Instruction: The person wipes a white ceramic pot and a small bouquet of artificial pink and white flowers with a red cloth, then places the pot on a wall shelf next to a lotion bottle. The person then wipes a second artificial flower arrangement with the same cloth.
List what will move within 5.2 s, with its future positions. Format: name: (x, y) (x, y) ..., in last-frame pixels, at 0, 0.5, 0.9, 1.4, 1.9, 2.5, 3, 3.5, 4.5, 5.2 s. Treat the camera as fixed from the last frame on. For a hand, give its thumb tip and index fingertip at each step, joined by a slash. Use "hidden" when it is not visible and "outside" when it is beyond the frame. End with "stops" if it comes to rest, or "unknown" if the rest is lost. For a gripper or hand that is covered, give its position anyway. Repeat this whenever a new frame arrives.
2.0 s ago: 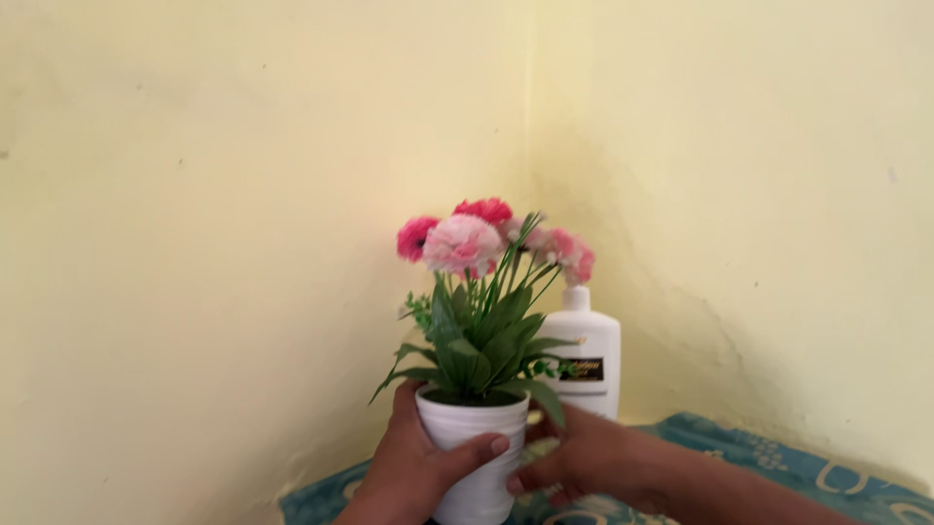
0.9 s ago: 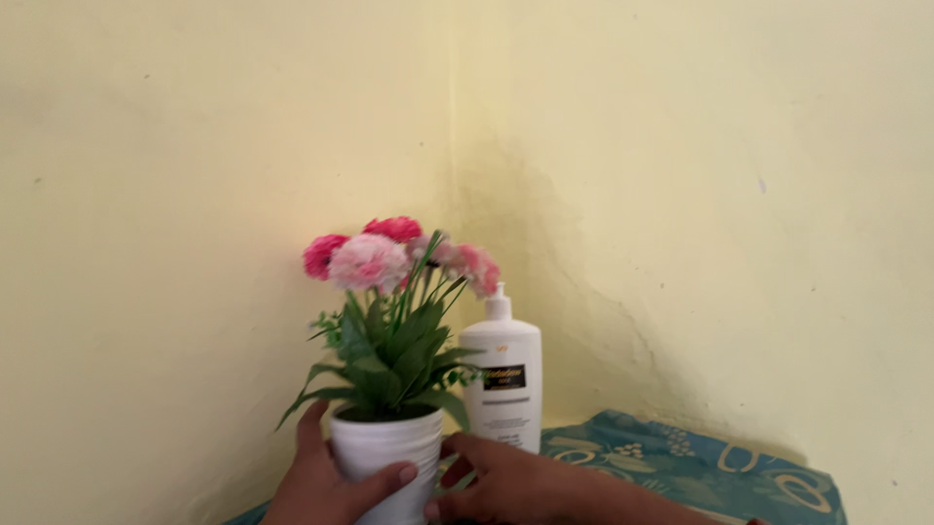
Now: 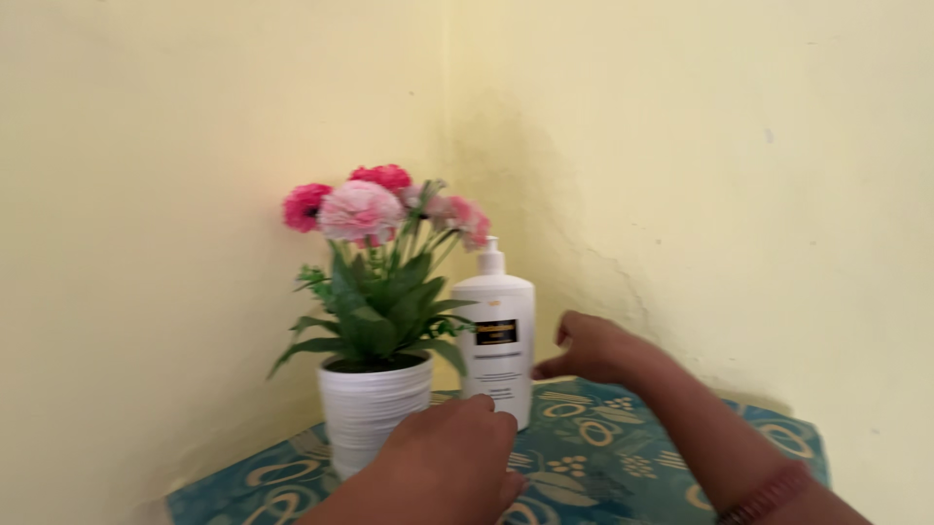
left hand: (510, 496)/(484, 459) (496, 474)/(488, 466) (464, 463)/(458, 462) (492, 492)/(474, 472) (493, 449)/(465, 452) (424, 374)/(391, 355) outside/(227, 517) outside outside outside
right hand: (535, 377)/(563, 344) (477, 376)/(471, 353) (446, 375)/(451, 346) (514, 467)/(500, 430) (517, 445)/(517, 436) (470, 379)/(468, 364) (423, 476)/(411, 413) outside outside outside

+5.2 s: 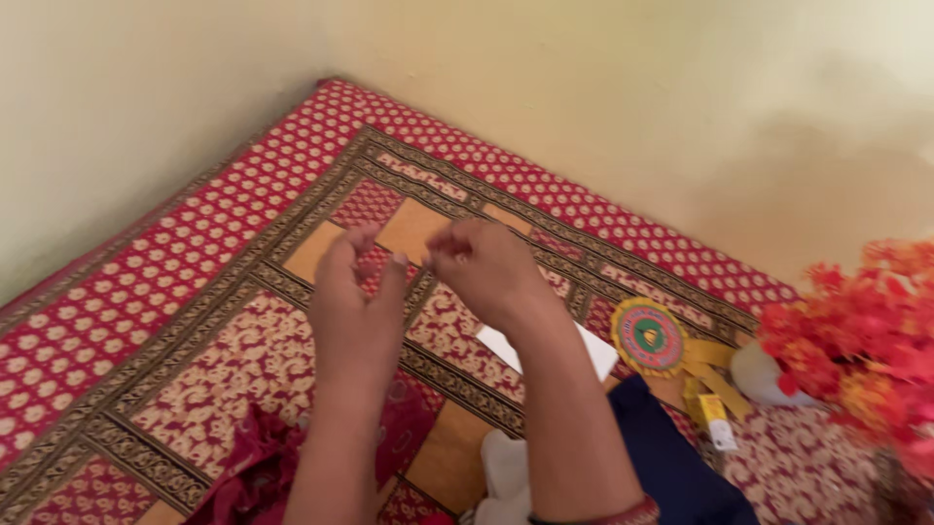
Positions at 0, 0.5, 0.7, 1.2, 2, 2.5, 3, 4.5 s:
dark red cloth with circle pattern: (285, 459) (348, 444) (361, 352) (498, 292) hidden outside outside outside
white pot with orange-red artificial flowers: (846, 350) (846, 350) (846, 350) (846, 350) (846, 350) (846, 350) (846, 350) (763, 288)
left hand: (400, 252)/(374, 222) (387, 417)/(390, 383) (338, 300)/(331, 296) (418, 224)/(411, 210) (712, 165)/(701, 163) (880, 229)/(816, 200) (720, 331)/(706, 280) (769, 353)/(778, 329)
right hand: (427, 257)/(431, 248) (435, 278)/(439, 273) (441, 260)/(446, 261) (470, 235)/(460, 204) outside outside outside outside

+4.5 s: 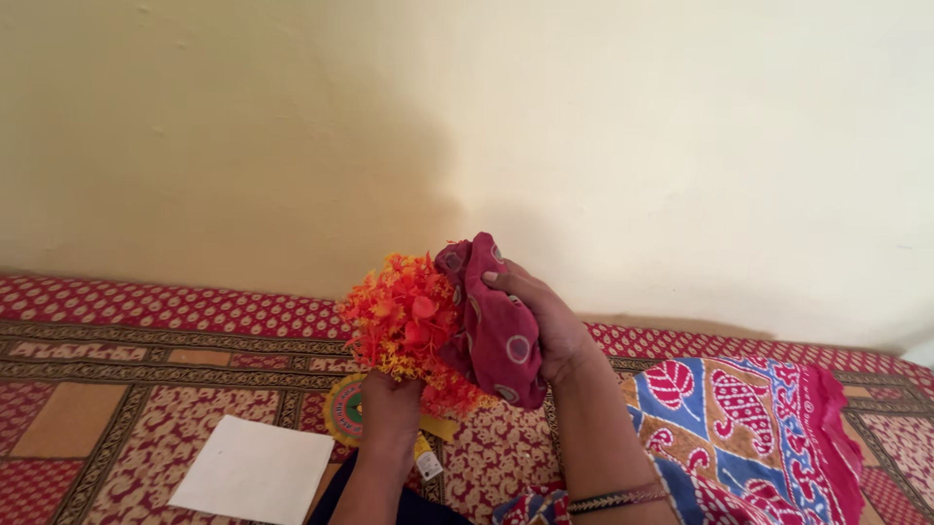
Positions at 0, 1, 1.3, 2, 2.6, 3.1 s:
dark red cloth with circle pattern: (493, 321) outside outside outside outside outside
white pot with orange-red artificial flowers: (404, 328) outside outside outside outside outside
left hand: (422, 376)/(426, 354) outside outside outside outside outside
right hand: (493, 276)/(472, 260) outside outside outside outside outside

